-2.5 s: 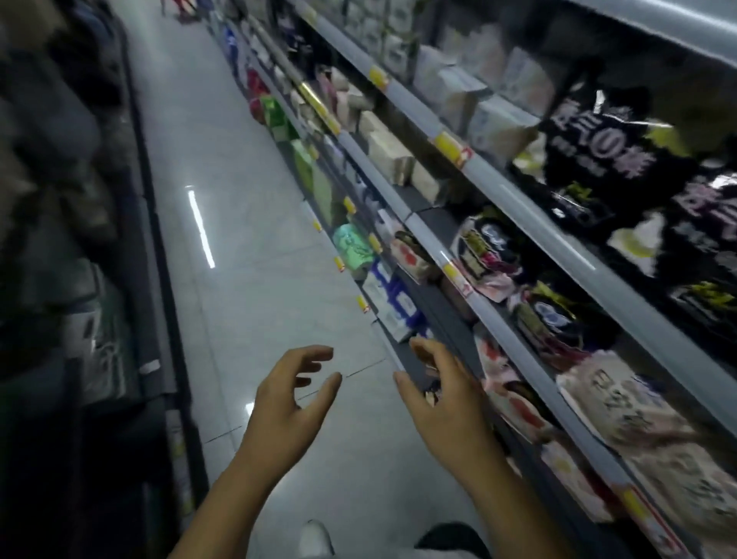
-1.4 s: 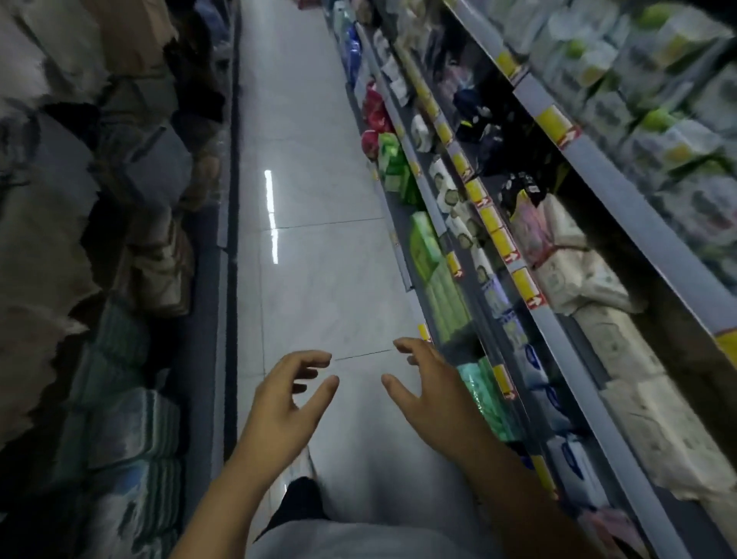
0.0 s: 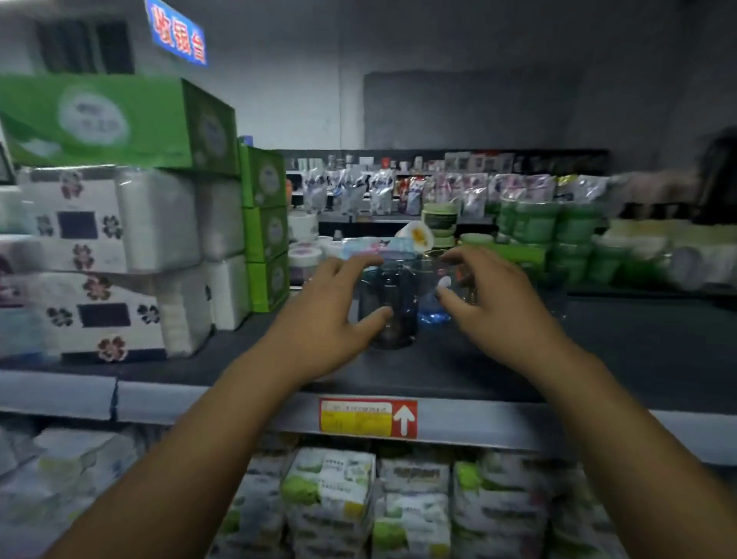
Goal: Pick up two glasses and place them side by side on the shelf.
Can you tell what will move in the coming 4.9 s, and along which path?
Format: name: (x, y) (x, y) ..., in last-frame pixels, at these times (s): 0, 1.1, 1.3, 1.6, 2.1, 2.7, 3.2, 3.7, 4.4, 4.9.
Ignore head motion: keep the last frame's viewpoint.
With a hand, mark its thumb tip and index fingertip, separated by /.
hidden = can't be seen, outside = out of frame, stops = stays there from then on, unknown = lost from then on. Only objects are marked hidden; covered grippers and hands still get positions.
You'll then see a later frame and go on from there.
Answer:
smoky gray glass mug with cherry sticker: (388, 305) (334, 318) (334, 318) (332, 317) (352, 269) outside hidden hidden outside outside
blue square glass tumbler: (439, 292) (436, 319) (435, 319) (434, 318) (508, 284) outside hidden hidden hidden outside
left hand: (393, 312)/(385, 260) (356, 340)/(321, 265) (360, 345)/(336, 290) (357, 343)/(336, 297) (378, 282)/(360, 243) outside unknown
right hand: (437, 289)/(437, 262) (414, 336)/(441, 276) (419, 342)/(436, 297) (412, 343)/(436, 304) (477, 300)/(508, 269) outside unknown

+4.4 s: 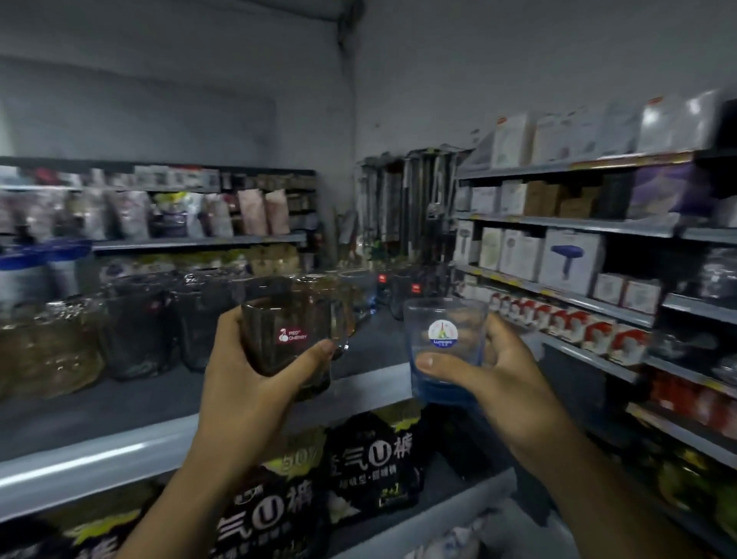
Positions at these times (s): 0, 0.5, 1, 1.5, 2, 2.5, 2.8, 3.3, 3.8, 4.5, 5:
smoky gray glass mug with cherry sticker: (289, 343) (299, 329) (303, 323) (296, 318) (289, 314) (293, 312) (291, 312) (307, 308) (338, 324) hidden hidden
blue square glass tumbler: (444, 348) (395, 311) (391, 313) (381, 306) (374, 303) (371, 301) (370, 302) (374, 300) (406, 313) hidden hidden
left hand: (330, 349)/(280, 307) (327, 336)/(276, 313) (335, 338)/(270, 288) (311, 328)/(279, 312) (303, 321)/(281, 296) (301, 330)/(282, 302) (299, 330)/(285, 297) (308, 315)/(291, 292) (300, 482)/(273, 463) unknown
right hand: (424, 364)/(441, 322) (377, 319)/(394, 294) (380, 323)/(389, 272) (372, 311)/(378, 299) (368, 310)/(371, 294) (368, 305)/(369, 290) (370, 307)/(369, 291) (372, 297)/(372, 281) (373, 465)/(355, 443) outside unknown

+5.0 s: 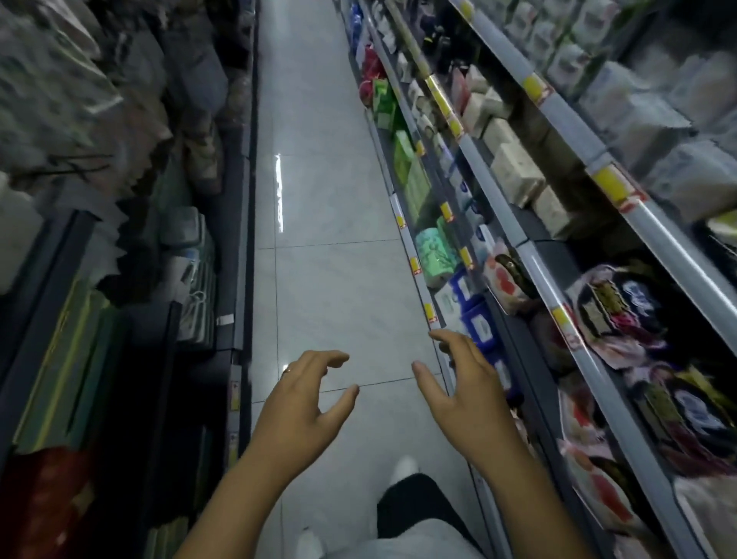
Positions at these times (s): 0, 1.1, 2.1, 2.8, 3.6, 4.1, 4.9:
left hand: (356, 390)/(350, 359) (333, 54)/(334, 49) outside outside outside outside outside
right hand: (416, 366)/(426, 334) (358, 64)/(367, 60) outside outside outside outside outside

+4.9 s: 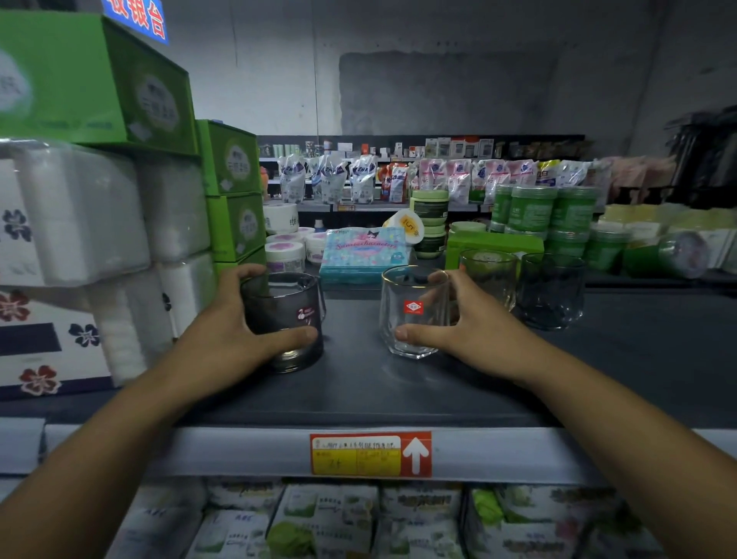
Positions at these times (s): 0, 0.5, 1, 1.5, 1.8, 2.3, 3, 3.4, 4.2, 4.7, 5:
smoky gray glass mug with cherry sticker: (283, 322) (290, 322) (293, 290) (640, 350) outside hidden outside outside outside outside outside
clear faceted glass with red sticker: (415, 311) (411, 311) (478, 285) outside hidden hidden outside outside outside outside hidden
left hand: (316, 334)/(271, 265) (324, 346)/(313, 294) (346, 314)/(316, 251) (684, 426)/(596, 297) outside unknown
right hand: (396, 333)/(420, 280) (385, 327)/(411, 289) (443, 290)/(472, 255) outside unknown

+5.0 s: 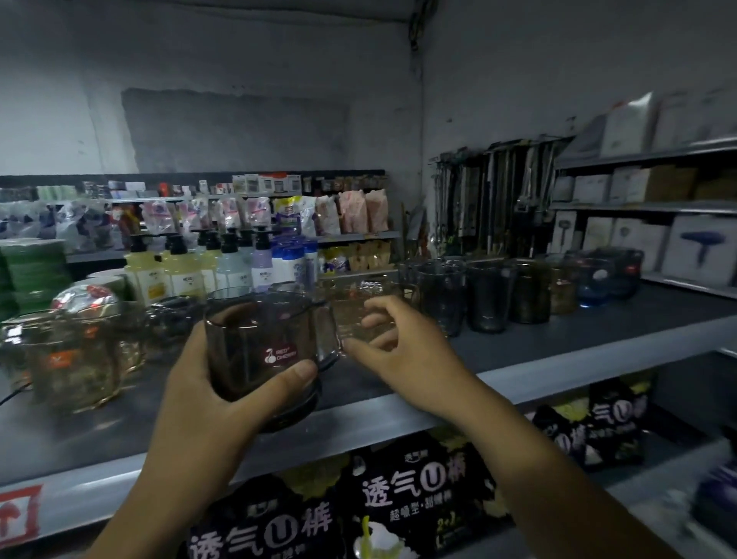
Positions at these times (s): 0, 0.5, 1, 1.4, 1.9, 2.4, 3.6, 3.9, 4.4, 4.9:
smoky gray glass mug with cherry sticker: (264, 358) (601, 336) (652, 293) (596, 304) (581, 311) (593, 306) hidden hidden hidden hidden
left hand: (325, 385)/(270, 311) (656, 354)/(580, 297) (692, 305)/(639, 270) (638, 314)/(561, 281) (614, 319)/(550, 292) (635, 306)/(569, 295) unknown
right hand: (341, 338)/(360, 298) (651, 330)/(636, 306) (662, 300)/(668, 279) (613, 301)/(618, 280) (610, 312)/(603, 285) (619, 313)/(607, 292) outside unknown

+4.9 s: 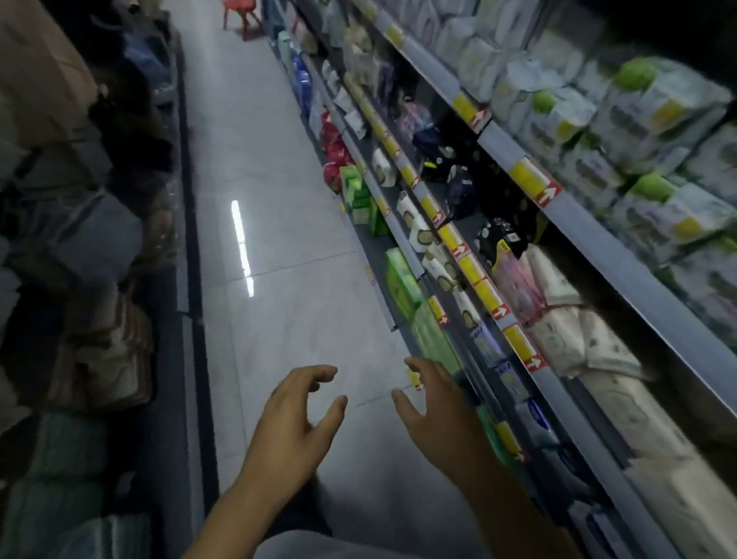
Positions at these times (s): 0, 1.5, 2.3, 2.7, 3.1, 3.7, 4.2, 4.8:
left hand: (344, 400)/(338, 372) outside outside outside outside unknown
right hand: (394, 387)/(403, 356) outside unknown

